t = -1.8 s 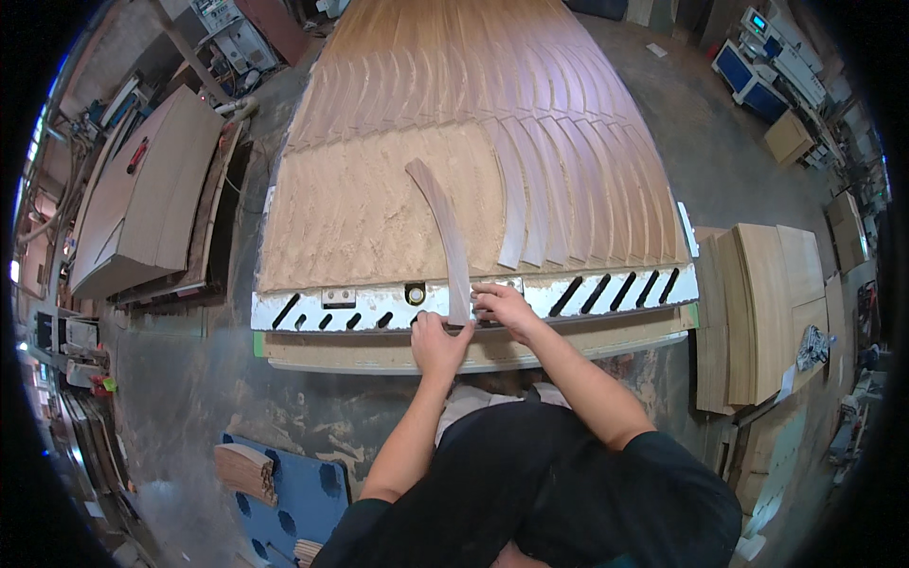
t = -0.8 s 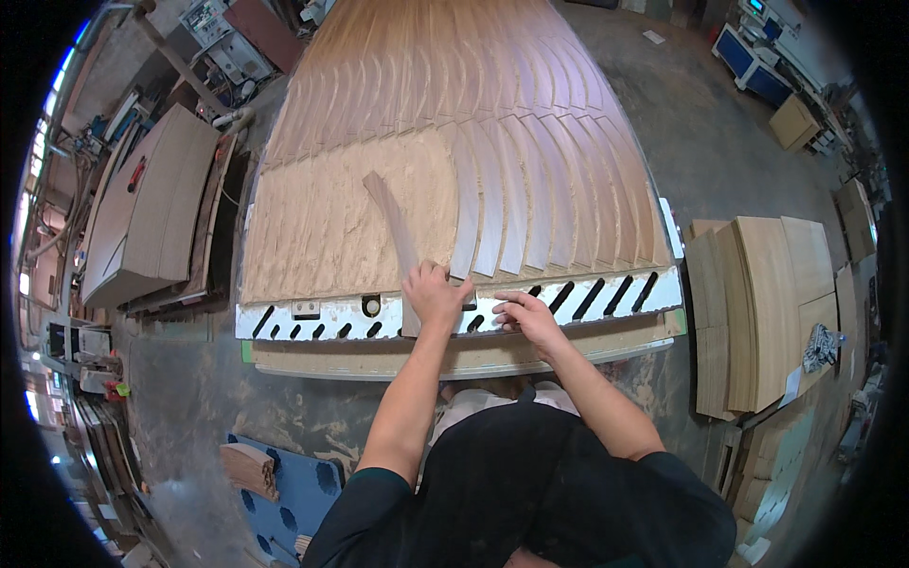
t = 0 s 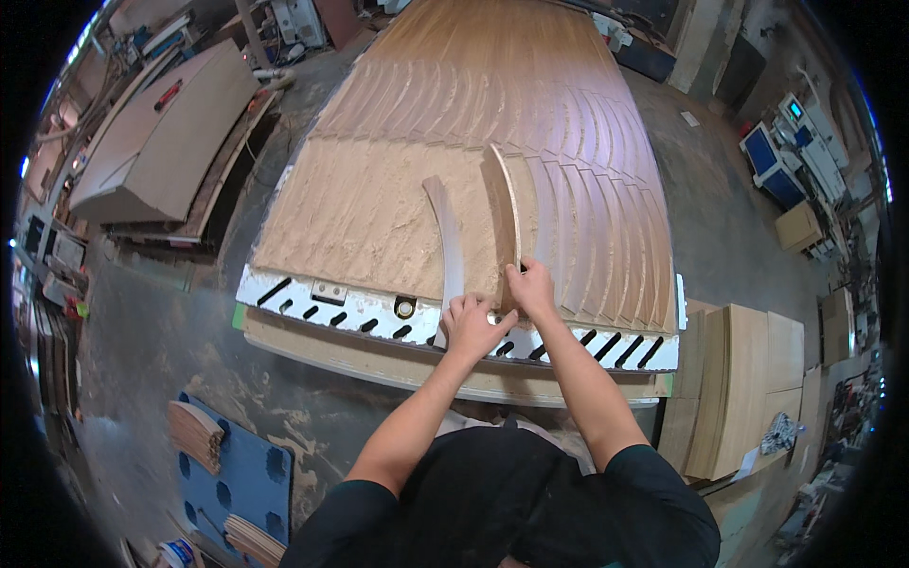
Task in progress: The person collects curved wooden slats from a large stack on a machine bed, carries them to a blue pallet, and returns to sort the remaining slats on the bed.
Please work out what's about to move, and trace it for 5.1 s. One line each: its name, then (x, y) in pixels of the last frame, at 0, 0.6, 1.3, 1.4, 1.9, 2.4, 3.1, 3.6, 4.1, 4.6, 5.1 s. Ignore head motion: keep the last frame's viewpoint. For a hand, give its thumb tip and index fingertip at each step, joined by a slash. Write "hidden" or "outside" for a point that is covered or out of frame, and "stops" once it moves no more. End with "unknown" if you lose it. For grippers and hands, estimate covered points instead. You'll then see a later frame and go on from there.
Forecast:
curved wooden slat: (507, 220) (490, 233) (457, 253) (455, 252) (451, 255) (451, 255) (451, 255) (451, 249) hidden hidden hidden
curved wooden slat: (544, 224) (544, 224) (544, 224) (544, 224) (544, 224) (540, 233) (527, 232) (523, 238) (458, 247) (459, 245) (451, 249)
left hand: (513, 317)/(492, 303) (453, 323)/(442, 307) (459, 351)/(438, 322) (458, 352)/(435, 321) (529, 316)/(511, 294) (520, 308)/(503, 297) (519, 331)/(498, 320) (471, 354)/(447, 320) (466, 349)/(445, 319) (460, 347)/(441, 320) (489, 345)/(475, 324)
right hand: (511, 265)/(517, 271) (490, 288)/(490, 283) (465, 299)/(471, 292) (475, 303)/(480, 291) (543, 352)/(542, 340) (549, 335)/(544, 325) (532, 259)/(534, 263) (514, 267)/(515, 267) (463, 276)/(461, 273) (461, 284)/(461, 278) (490, 309)/(488, 294)

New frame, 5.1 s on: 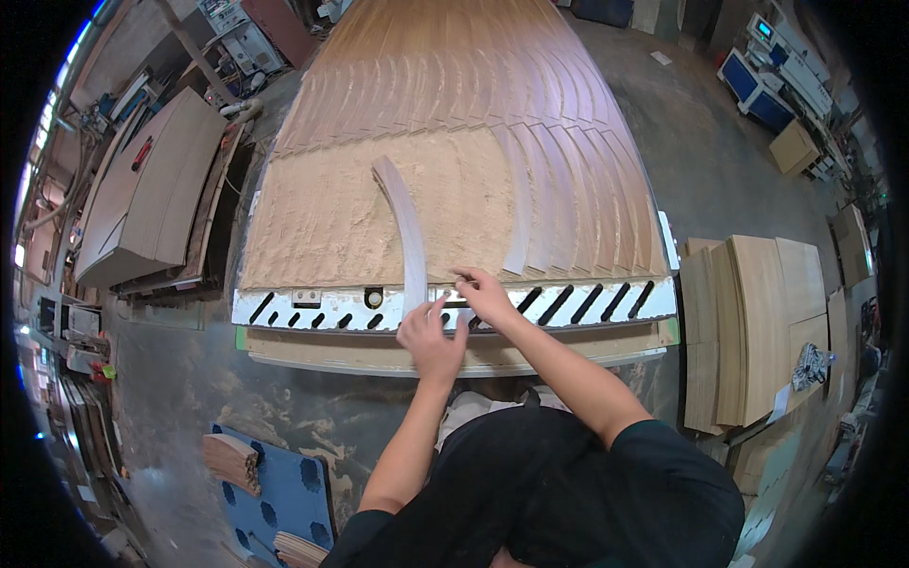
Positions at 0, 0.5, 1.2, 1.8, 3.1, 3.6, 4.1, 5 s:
curved wooden slat: (520, 196) (520, 196) (515, 200) (493, 204) (416, 222) (405, 225) (413, 232) (413, 232)
left hand: (461, 319)/(441, 300) (518, 277)/(498, 269) (506, 284)/(487, 280) (454, 303)/(443, 288) (443, 312)/(411, 283) (438, 314)/(408, 288) (544, 282)/(524, 264) (538, 276)/(518, 273)
right hand: (460, 282)/(457, 269) (557, 282)/(551, 273) (514, 220)/(512, 230) (500, 232)/(510, 234) (427, 257)/(439, 240) (429, 263)/(438, 246) (564, 320)/(560, 313) (551, 241)/(554, 229)

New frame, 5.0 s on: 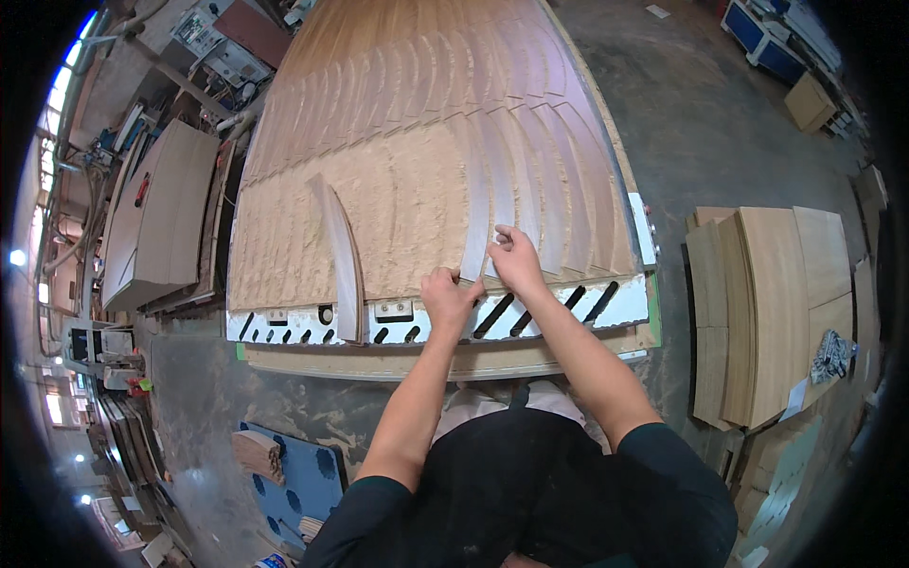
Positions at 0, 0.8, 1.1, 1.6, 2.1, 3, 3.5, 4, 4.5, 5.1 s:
curved wooden slat: (479, 196) (437, 190) (431, 201) (376, 233) (356, 235) (352, 235) (345, 238) (360, 228) (340, 239) (337, 240)
left hand: (480, 282)/(458, 280) (459, 314)/(450, 305) (384, 310)/(380, 298) (351, 272)/(349, 263) (361, 275)/(358, 265) (358, 284)/(355, 275) (354, 296)/(341, 281) (352, 304)/(342, 291) (346, 305)/(340, 294) (337, 306)/(331, 295)
right hand: (489, 244)/(497, 228) (459, 236)/(472, 238) (449, 246)/(462, 246) (385, 267)/(393, 244) (373, 273)/(377, 257) (373, 271)/(383, 248) (371, 273)/(389, 251) (368, 277)/(388, 245) (361, 280)/(382, 245) (360, 275)/(389, 244)

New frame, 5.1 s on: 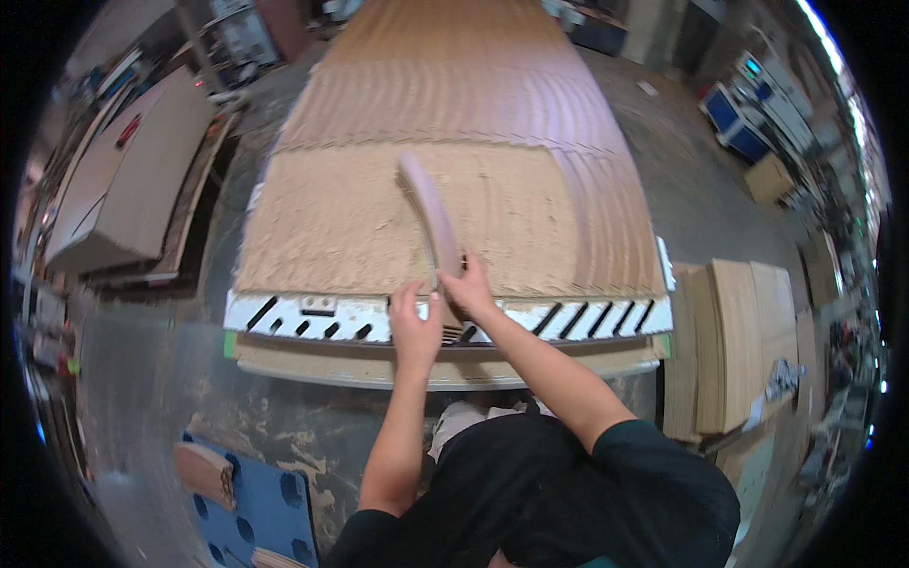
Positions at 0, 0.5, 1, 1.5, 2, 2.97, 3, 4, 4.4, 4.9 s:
curved wooden slat: (579, 217) (579, 217) (579, 217) (579, 220) (542, 209) (530, 248) (530, 248) (536, 248) stops
curved wooden slat: (598, 219) (598, 219) (598, 219) (598, 219) (598, 219) (598, 219) (598, 219) (592, 222) (588, 222) (573, 211)
left hand: (433, 296)/(420, 284) (549, 298)/(541, 287) (574, 293)/(555, 282) (573, 288)/(551, 287) (565, 309)/(532, 295) (521, 327)/(510, 318) (520, 330)/(508, 320) (588, 291)/(571, 283) (589, 287)/(571, 281) (583, 297)/(561, 290)
right hand: (436, 272)/(463, 246) (559, 286)/(568, 268) (612, 299)/(612, 284) (596, 276)/(593, 262) (552, 252)/(557, 247) (553, 281)/(550, 274) (559, 280)/(557, 272) (613, 265)/(608, 257) (588, 245)/(590, 240) (583, 244)/(588, 248)

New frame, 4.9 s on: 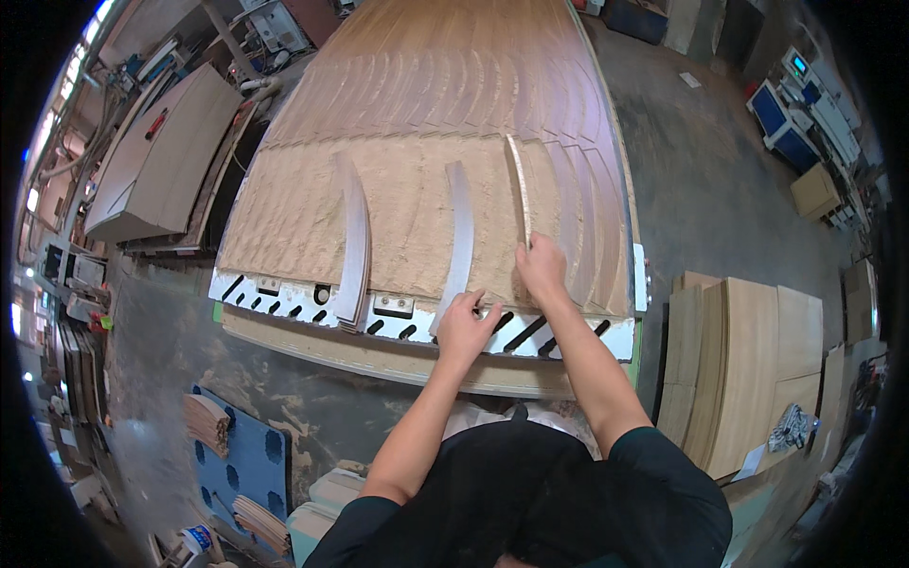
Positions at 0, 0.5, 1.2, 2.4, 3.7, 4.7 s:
curved wooden slat: (520, 206) (485, 221) (463, 238) (457, 241) (461, 235) hidden
curved wooden slat: (567, 217) (567, 217) (567, 217) (568, 222) (481, 227) (467, 235)
left hand: (500, 305)/(482, 294) (475, 317)/(449, 288) (457, 327)/(436, 299) (551, 303)/(533, 292) (482, 324)/(458, 289) (480, 314)/(459, 287)
right hand: (520, 245)/(530, 250) (476, 257)/(477, 258) (498, 288)/(502, 281) (581, 263)/(584, 253) (483, 265)/(485, 258) (570, 287)/(587, 274)

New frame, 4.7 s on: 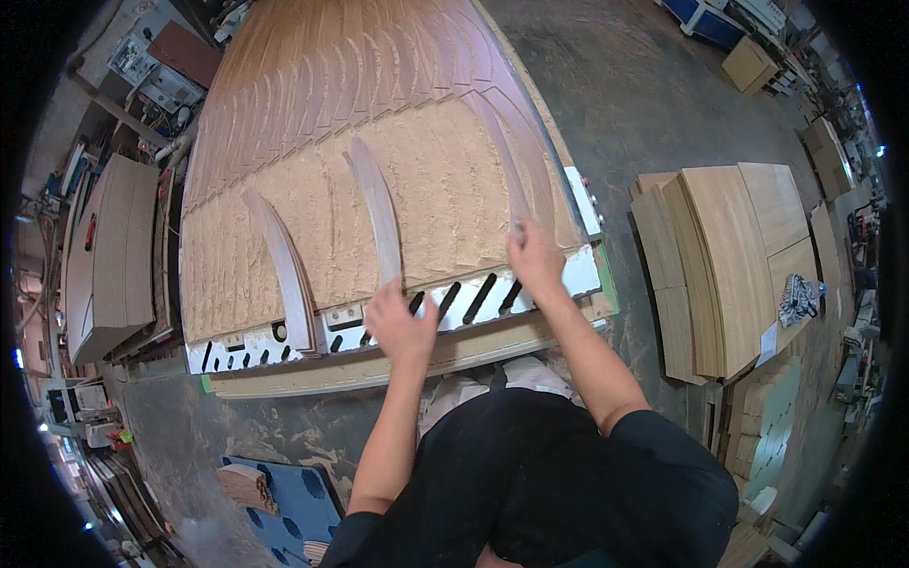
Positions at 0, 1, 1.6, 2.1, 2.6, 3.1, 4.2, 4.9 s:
curved wooden slat: (510, 165) (507, 171) (507, 171) (507, 170) (508, 169) (494, 170) (492, 164) (488, 163)
left hand: (426, 297)/(395, 278) (524, 247)/(496, 251) (499, 239)/(479, 240) (526, 248)/(496, 247) (532, 247)/(505, 248) (506, 256)/(478, 250) (507, 248)/(489, 234) (497, 223)/(478, 218)
right hand: (509, 237)/(524, 217) (528, 236)/(553, 211) (521, 215)/(532, 203) (527, 236)/(555, 209) (534, 240)/(561, 211) (528, 236)/(556, 208) (537, 237)/(561, 227) (555, 209)/(573, 185)

